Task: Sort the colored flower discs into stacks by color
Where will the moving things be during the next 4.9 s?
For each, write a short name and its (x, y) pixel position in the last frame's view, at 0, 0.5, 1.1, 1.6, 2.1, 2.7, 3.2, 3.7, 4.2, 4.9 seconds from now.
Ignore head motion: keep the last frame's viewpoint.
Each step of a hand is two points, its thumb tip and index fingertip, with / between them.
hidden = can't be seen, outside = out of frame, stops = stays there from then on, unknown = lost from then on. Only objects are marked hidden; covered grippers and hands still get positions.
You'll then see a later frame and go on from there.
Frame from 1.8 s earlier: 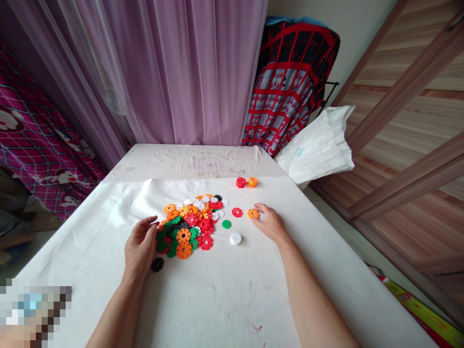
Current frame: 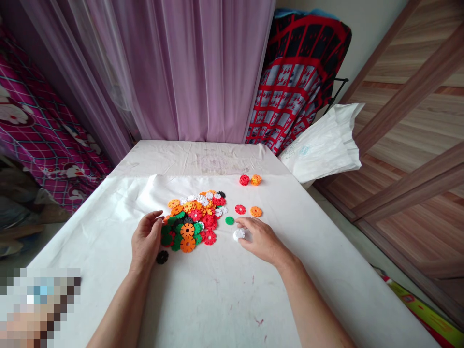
white flower disc: (223, 210) (225, 209) (239, 214) (239, 232) stops
white flower disc: (218, 213) (218, 213) (218, 213) (218, 213) (218, 211) (222, 210) (242, 226) (247, 220) (247, 224) (246, 229)
left hand: (162, 218)/(160, 213) (162, 218)/(160, 212) (162, 219)/(161, 213) (162, 218)/(160, 212) (163, 219)/(161, 214) (160, 223)/(161, 217) (160, 232)/(160, 226) (161, 232)/(162, 227) (162, 234)/(163, 227) (162, 231)/(162, 224)
right hand: (245, 238)/(234, 225) (228, 213)/(223, 207) (239, 220)/(235, 209) (245, 238)/(238, 226) (222, 215)/(217, 209) (221, 214)/(220, 209) (239, 231)/(238, 224) (245, 223)/(243, 216) unknown

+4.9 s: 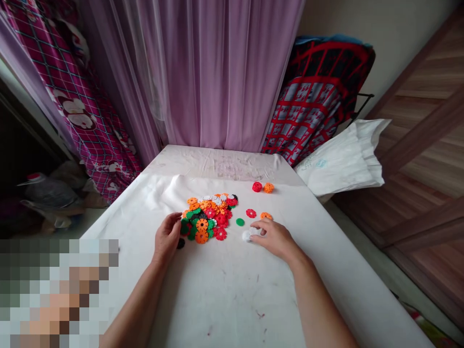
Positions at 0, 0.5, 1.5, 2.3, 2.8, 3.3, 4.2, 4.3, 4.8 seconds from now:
stack of white flower discs: (247, 236) (247, 236) (247, 236) (248, 239) (255, 220) (243, 192) (242, 188) stops
white flower disc: (254, 231) (250, 233) (246, 236) hidden hidden hidden hidden hidden hidden
right hand: (252, 237)/(249, 229) (254, 241)/(250, 233) (251, 244)/(238, 231) (250, 244)/(244, 239) (255, 225)/(250, 221) (243, 197)/(241, 194) (251, 194)/(248, 193) (251, 196)/(247, 195) (248, 195)/(243, 195)

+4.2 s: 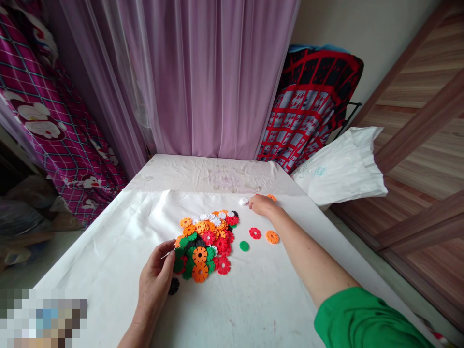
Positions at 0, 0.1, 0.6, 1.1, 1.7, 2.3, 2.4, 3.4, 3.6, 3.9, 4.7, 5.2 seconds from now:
red flower disc: (232, 220) (232, 220) (232, 220) (232, 222) (255, 231) (254, 231) (254, 231) (253, 235) hidden hidden hidden hidden
red flower disc: hidden hidden hidden hidden hidden hidden hidden hidden hidden hidden (232, 240) (243, 233)
right hand: (254, 209)/(250, 208) (254, 211)/(248, 210) (251, 211)/(244, 210) (231, 228)/(232, 221) (256, 237)/(256, 230) (255, 237)/(254, 230) (255, 237)/(253, 230) (261, 232)/(258, 224) (258, 235)/(254, 229) (257, 236)/(253, 230) (235, 243)/(231, 240) (241, 239)/(239, 230)

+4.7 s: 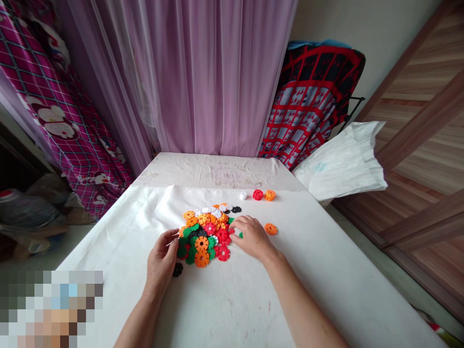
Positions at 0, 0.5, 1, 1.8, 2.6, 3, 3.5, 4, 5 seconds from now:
red flower disc: (231, 230) (241, 224) (253, 223) (253, 225) (253, 225) (253, 225) hidden hidden hidden
red flower disc: hidden hidden hidden (211, 229) (210, 235) (216, 230) (255, 223) stops
right hand: (234, 233)/(230, 231) (240, 230)/(238, 222) (256, 227)/(253, 223) (217, 232)/(206, 228) (216, 238)/(206, 231) (218, 234)/(212, 226) (254, 227)/(251, 221) (254, 228)/(254, 225) (223, 240)/(225, 232)

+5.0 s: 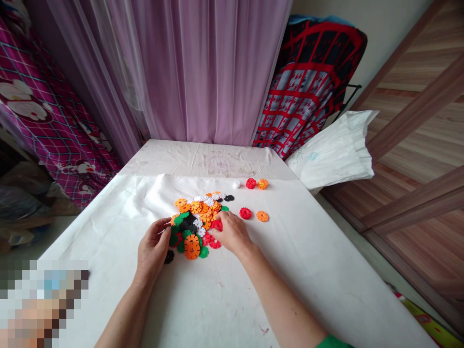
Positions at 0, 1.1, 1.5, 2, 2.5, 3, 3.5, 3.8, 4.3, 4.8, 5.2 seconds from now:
red flower disc: (217, 225) (244, 211) (245, 212) (245, 212) hidden hidden hidden hidden hidden hidden hidden
red flower disc: (215, 243) (215, 243) (215, 243) (251, 219) (246, 210) stops
red flower disc: hidden hidden hidden (216, 225) (216, 225) (216, 225) (216, 225) (214, 227) (226, 245) (227, 248) (252, 207)
left hand: (172, 227)/(171, 221) (172, 226)/(171, 221) (173, 229)/(174, 221) (196, 250)/(182, 221) (192, 248)/(182, 221) (190, 247)/(182, 221) (194, 246)/(186, 221) (199, 251)/(197, 229) (189, 247)/(189, 236) (186, 246)/(187, 233) (184, 245)/(184, 232)
right hand: (216, 228)/(217, 220) (241, 214)/(238, 213) (215, 247)/(211, 239) (248, 223)/(251, 212) (245, 215)/(244, 203) (250, 218)/(239, 215) (246, 219)/(235, 209) (217, 234)/(214, 233) (224, 247)/(224, 240) (228, 253)/(224, 242) (250, 210)/(254, 199)

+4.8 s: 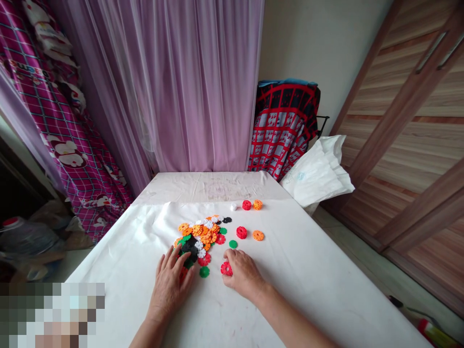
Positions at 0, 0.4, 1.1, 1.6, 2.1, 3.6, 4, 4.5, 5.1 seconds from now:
red flower disc: (227, 269) (249, 227) (242, 230) (242, 230) (242, 230) hidden hidden hidden hidden
red flower disc: (220, 239) (220, 239) (220, 239) (219, 240) (221, 242) (242, 230) stops
left hand: (189, 267)/(190, 255) (187, 266)/(187, 254) (185, 265)/(184, 254) (185, 263)/(185, 252) (184, 264)/(186, 253) (182, 262)/(181, 253) (182, 262)/(181, 252) (183, 262)/(182, 252) (174, 262)/(181, 251)
right hand: (228, 274)/(224, 263) (246, 230)/(249, 219) (242, 232)/(241, 223) (219, 244)/(221, 236) (219, 245)/(222, 239) (244, 238)/(234, 225) (244, 238)/(235, 233) (240, 237)/(237, 233) (209, 257)/(211, 255)

